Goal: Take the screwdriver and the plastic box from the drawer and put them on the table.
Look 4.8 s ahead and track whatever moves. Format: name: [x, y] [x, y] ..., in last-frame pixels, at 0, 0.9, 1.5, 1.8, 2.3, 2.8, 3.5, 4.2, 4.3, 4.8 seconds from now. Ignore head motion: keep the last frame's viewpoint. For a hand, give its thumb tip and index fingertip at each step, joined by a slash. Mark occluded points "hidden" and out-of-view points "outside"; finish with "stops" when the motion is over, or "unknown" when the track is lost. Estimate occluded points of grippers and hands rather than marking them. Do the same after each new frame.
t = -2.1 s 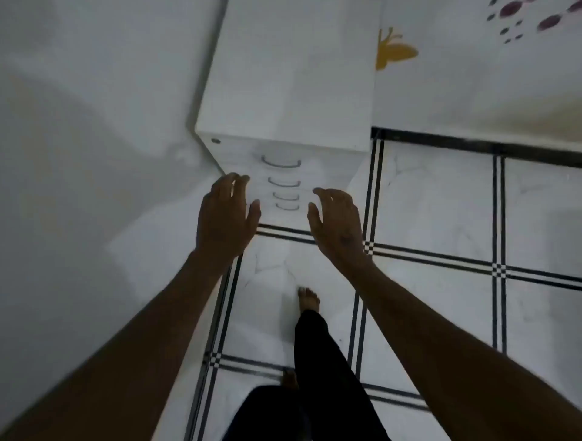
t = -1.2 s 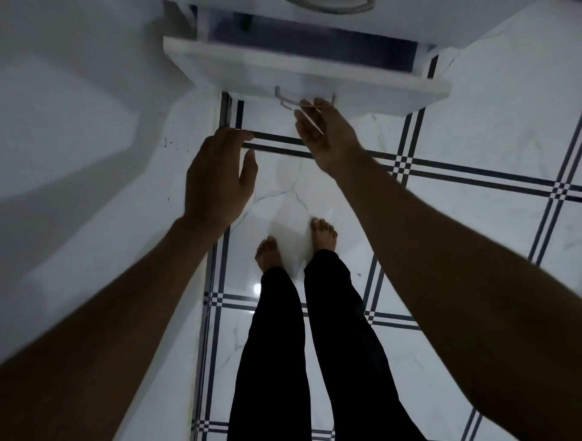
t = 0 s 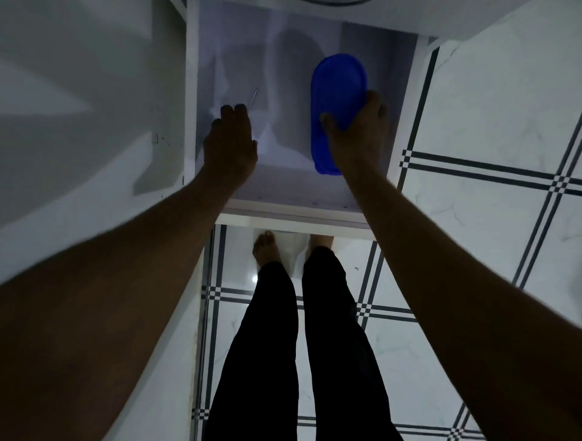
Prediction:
white drawer: [296, 132] [296, 132] [293, 142] [299, 108] [306, 57] [307, 42] outside hidden hidden hidden
green-handled screwdriver: [250, 103] [189, 172] [196, 243] [219, 199] [229, 139] [235, 119] [502, 139] hidden hidden hidden
plastic box with blue lid: [338, 114] [292, 275] [283, 270] [290, 232] [305, 165] [305, 124] outside hidden hidden hidden
left hand: [254, 139]/[239, 109] [199, 179]/[189, 151] [207, 241]/[196, 214] [231, 202]/[218, 175] [238, 148]/[224, 121] [245, 128]/[230, 100] [471, 170]/[478, 94] unknown
right hand: [325, 119]/[360, 96] [292, 282]/[314, 221] [283, 267]/[329, 217] [293, 227]/[341, 173] [304, 165]/[358, 88] [309, 124]/[367, 47] outside unknown

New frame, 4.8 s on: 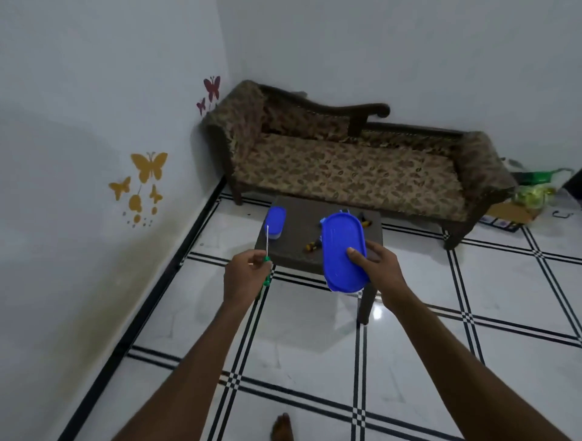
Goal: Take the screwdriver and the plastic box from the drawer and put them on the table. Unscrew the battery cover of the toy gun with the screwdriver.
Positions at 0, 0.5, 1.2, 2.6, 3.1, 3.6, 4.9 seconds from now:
green-handled screwdriver: [267, 257] [290, 212] [295, 231] stops
plastic box with blue lid: [345, 253] [330, 202] [308, 215] stops
left hand: [271, 262]/[267, 253] [293, 215]/[291, 212] [297, 232]/[295, 232] [352, 186]/[349, 185] [346, 175]/[341, 175] [353, 178]/[349, 181] [351, 202]/[350, 209]
right hand: [348, 248]/[357, 240] [334, 196]/[340, 195] [313, 214]/[312, 214] [388, 174]/[383, 167] [371, 150]/[364, 143] [347, 153]/[335, 151] [329, 202]/[326, 213]

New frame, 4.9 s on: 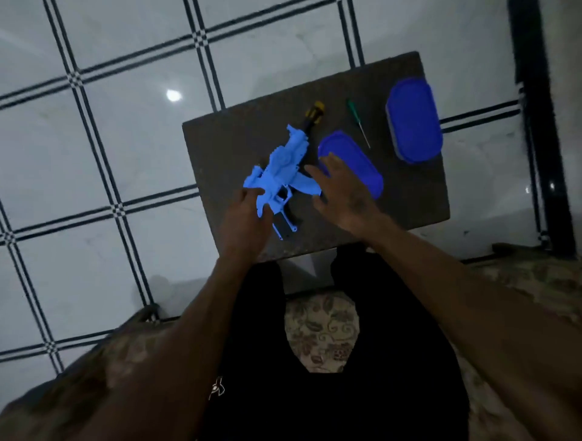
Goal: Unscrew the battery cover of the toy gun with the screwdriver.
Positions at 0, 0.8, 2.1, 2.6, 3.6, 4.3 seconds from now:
plastic box with blue lid: [353, 164] [353, 164] [353, 168] [354, 182] [405, 206] [401, 201]
blue toy gun: [280, 175] [276, 180] [253, 189] stops
left hand: [266, 208]/[262, 193] [271, 199]/[258, 182] [310, 166]/[308, 159] [310, 181]/[308, 174] [296, 201]/[285, 182] [291, 198]/[279, 179]
right hand: [316, 194]/[311, 162] [285, 194]/[286, 166] [319, 162]/[332, 122] [331, 193]/[347, 140] [383, 206]/[420, 177] [381, 185]/[421, 158]

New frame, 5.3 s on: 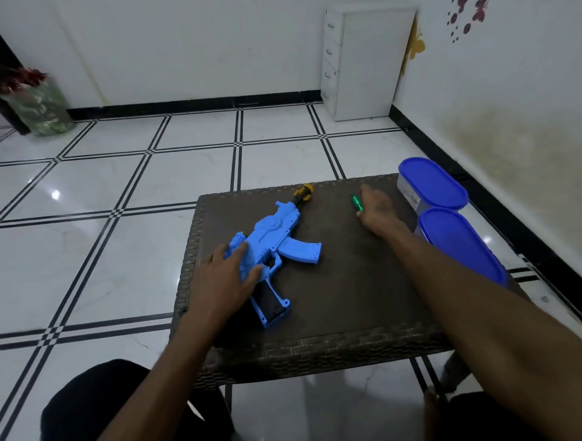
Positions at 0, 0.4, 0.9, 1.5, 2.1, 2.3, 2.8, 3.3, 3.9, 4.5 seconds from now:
green-handled screwdriver: [359, 206] [344, 209] [328, 229] [332, 237] [321, 251] [311, 255] [314, 255] stops
blue toy gun: [266, 241] [264, 244] [266, 245] [289, 234] stops
left hand: [262, 266]/[244, 239] [270, 279]/[247, 242] [268, 310]/[267, 264] [309, 276]/[295, 245] stops
right hand: [361, 212]/[363, 197] [346, 214]/[344, 210] [319, 228]/[319, 226] [331, 241]/[336, 205] [319, 259]/[314, 222] [308, 261]/[299, 233] [313, 247]/[301, 233] [314, 251]/[304, 237] [307, 261]/[305, 245] [313, 257]/[302, 238]

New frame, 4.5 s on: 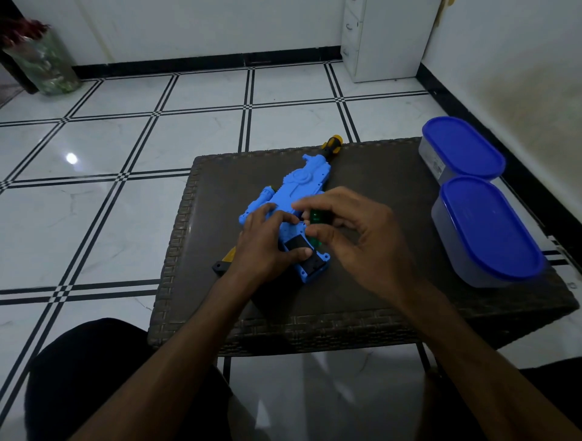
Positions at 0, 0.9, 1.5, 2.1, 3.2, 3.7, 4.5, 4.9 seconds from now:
right hand: [307, 227]/[295, 203] [309, 228]/[297, 203] [316, 221]/[304, 205] [308, 229]/[301, 207] [320, 223]/[307, 194] [319, 220]/[313, 194] [316, 224]/[308, 202] [320, 221]/[311, 198]

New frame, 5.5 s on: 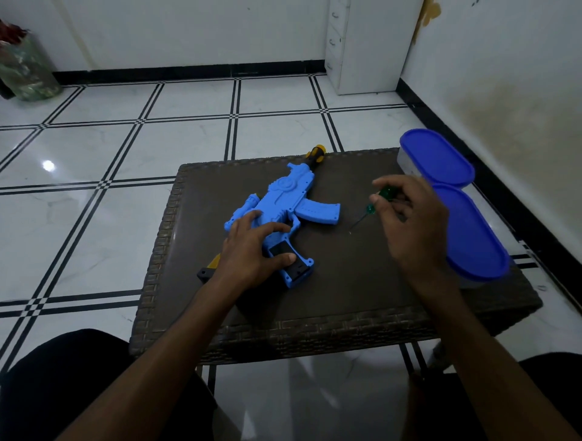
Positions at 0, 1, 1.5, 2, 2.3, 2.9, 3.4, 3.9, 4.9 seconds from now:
green-handled screwdriver: [372, 207] [342, 246] [337, 257] [368, 206] [364, 208] stops
blue toy gun: [276, 207] [263, 212] [257, 214] [258, 213] [258, 213] [258, 214] [246, 220] [246, 223] [247, 214]
left hand: [293, 257]/[289, 225] [285, 262]/[272, 229] [282, 264]/[267, 230] [283, 264]/[267, 230] [283, 265]/[267, 231] [281, 262]/[267, 233] [247, 267]/[253, 236] [254, 268]/[256, 234] [268, 266]/[265, 230]
right hand: [375, 196]/[379, 179] [338, 252]/[336, 240] [340, 263]/[334, 249] [373, 210]/[368, 198] [370, 214]/[365, 202] [287, 292]/[302, 254] [284, 275]/[290, 251] [290, 282]/[291, 256] [283, 255]/[286, 257]

